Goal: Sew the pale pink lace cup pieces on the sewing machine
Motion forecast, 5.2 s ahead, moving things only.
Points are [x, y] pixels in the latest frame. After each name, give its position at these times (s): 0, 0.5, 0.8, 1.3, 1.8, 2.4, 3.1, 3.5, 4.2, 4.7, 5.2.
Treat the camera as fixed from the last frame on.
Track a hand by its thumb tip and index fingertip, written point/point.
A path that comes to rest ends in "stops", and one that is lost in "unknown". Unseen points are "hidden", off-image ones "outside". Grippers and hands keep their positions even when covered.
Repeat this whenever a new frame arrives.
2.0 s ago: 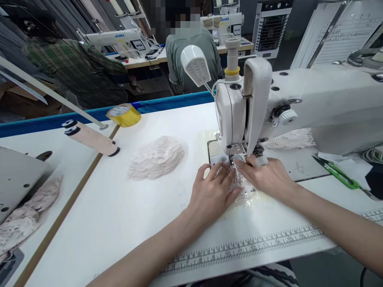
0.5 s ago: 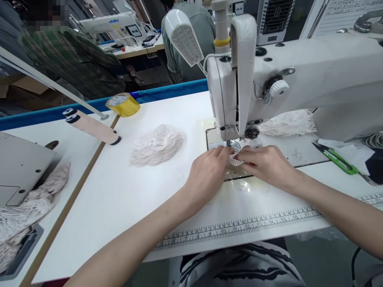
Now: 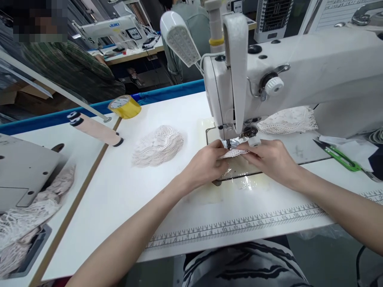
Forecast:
pale pink lace cup piece: [234, 153] [234, 161] [230, 163] [229, 158] [229, 154] [229, 152] [226, 146] [222, 148] [224, 147] stops
left hand: [224, 161]/[231, 163] [229, 169]/[231, 174] [228, 179]/[237, 169] [227, 173]/[235, 162] [224, 163]/[233, 154] [225, 159]/[231, 159] [227, 154]/[230, 158] [226, 154]/[227, 162] [225, 151]/[227, 162] [226, 161]/[229, 163] [228, 171]/[232, 162]
right hand: [245, 150]/[236, 151] [244, 164]/[238, 167] [245, 165]/[239, 172] [244, 160]/[238, 168] [242, 155]/[236, 159] [237, 156]/[233, 156] [236, 150]/[233, 150] [233, 158]/[232, 153] [236, 153]/[234, 152] [237, 156]/[234, 158] [238, 161]/[234, 163]

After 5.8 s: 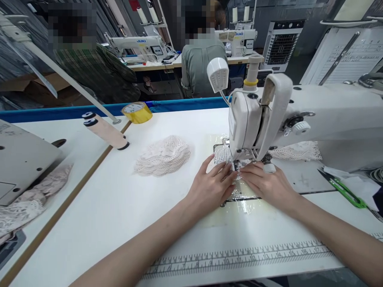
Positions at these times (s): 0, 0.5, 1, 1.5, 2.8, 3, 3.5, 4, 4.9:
pale pink lace cup piece: [232, 163] [233, 164] [232, 162] [233, 160] [242, 189] [242, 189] [243, 190] [240, 182] [241, 182]
left hand: [234, 185]/[238, 175] [237, 191]/[238, 180] [237, 187]/[238, 177] [238, 187]/[238, 174] [238, 192]/[240, 179] [241, 193]/[240, 179] [242, 193]/[240, 178] [245, 211]/[239, 194] [235, 193]/[239, 182]
right hand: [248, 175]/[241, 176] [244, 182]/[241, 177] [244, 181]/[240, 171] [243, 179]/[240, 168] [247, 177]/[243, 170] [247, 177]/[243, 168] [245, 178]/[242, 166] [249, 188]/[244, 188] [256, 189]/[242, 189]

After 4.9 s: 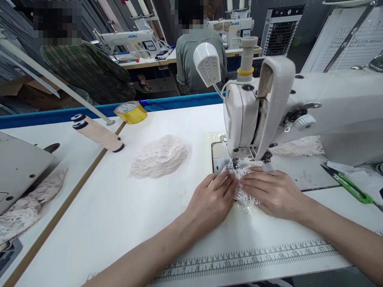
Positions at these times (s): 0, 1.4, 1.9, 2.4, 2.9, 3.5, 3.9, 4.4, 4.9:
pale pink lace cup piece: [241, 182] [237, 177] [236, 174] [232, 167] [229, 156] [228, 182] [232, 207] [233, 202] [228, 201]
left hand: [234, 193]/[239, 182] [232, 187]/[238, 178] [235, 193]/[239, 182] [237, 188]/[237, 175] [236, 182]/[235, 167] [245, 215]/[257, 207] [231, 190]/[227, 191] [226, 205]/[221, 200] [219, 195]/[231, 182]
right hand: [256, 189]/[242, 189] [249, 181]/[240, 180] [248, 183]/[241, 182] [244, 180]/[241, 177] [244, 178]/[240, 170] [250, 174]/[246, 168] [239, 192]/[232, 174] [236, 192]/[236, 186] unknown

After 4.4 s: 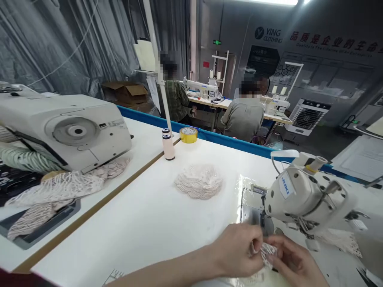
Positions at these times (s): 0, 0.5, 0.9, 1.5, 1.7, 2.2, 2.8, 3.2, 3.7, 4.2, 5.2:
pale pink lace cup piece: [263, 259] [257, 254] [258, 253] [268, 249] [268, 251] [267, 252] [268, 250] [272, 263] [265, 277] [268, 257] [265, 233]
left hand: [256, 259]/[256, 251] [250, 244]/[265, 236] [253, 235]/[266, 240] [266, 242]/[259, 252] [265, 243]/[259, 252] [265, 243]/[259, 252] [272, 251]/[262, 254] [266, 252]/[283, 254] [268, 262]/[275, 269] [267, 252]/[273, 241] [271, 248]/[272, 235]

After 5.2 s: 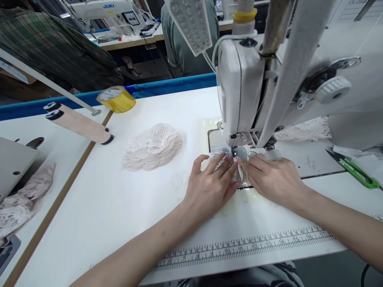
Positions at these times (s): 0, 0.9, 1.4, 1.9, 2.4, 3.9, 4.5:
pale pink lace cup piece: [230, 169] [226, 164] [227, 164] [226, 162] [227, 164] [182, 199] [182, 199]
thin pale sewing thread: hidden hidden hidden hidden hidden [184, 145] [192, 211]
left hand: [238, 179]/[240, 166] [240, 178]/[240, 164] [240, 177]/[239, 164] [240, 177]/[239, 163] [230, 175]/[231, 163] unknown
right hand: [254, 168]/[242, 161] [254, 165]/[243, 160] [254, 164]/[242, 158] [255, 163]/[242, 156] [254, 163]/[243, 156] [245, 164]/[239, 162] [245, 164]/[238, 161]

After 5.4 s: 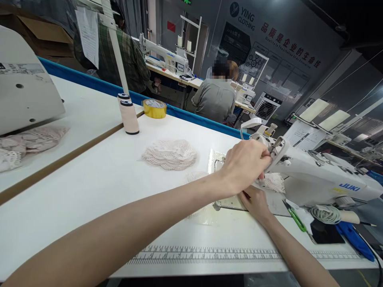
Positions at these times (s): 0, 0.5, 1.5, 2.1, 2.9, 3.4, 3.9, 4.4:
thin pale sewing thread: [268, 158] [270, 160] [245, 191] [255, 198] [250, 204] [264, 213] [261, 213] [251, 189]
left hand: [267, 159]/[271, 167] [274, 161]/[270, 166] [254, 197]/[246, 207] [251, 205]/[254, 209] [253, 178]/[244, 168] [264, 181]/[253, 180] [259, 180]/[249, 182] [252, 186]/[247, 189]
right hand: [241, 189]/[235, 188] [240, 190]/[234, 188] [247, 191]/[238, 189] [255, 203]/[252, 209] [254, 206]/[249, 210] [269, 216]/[262, 223] [265, 218]/[257, 220] [254, 194]/[244, 201]

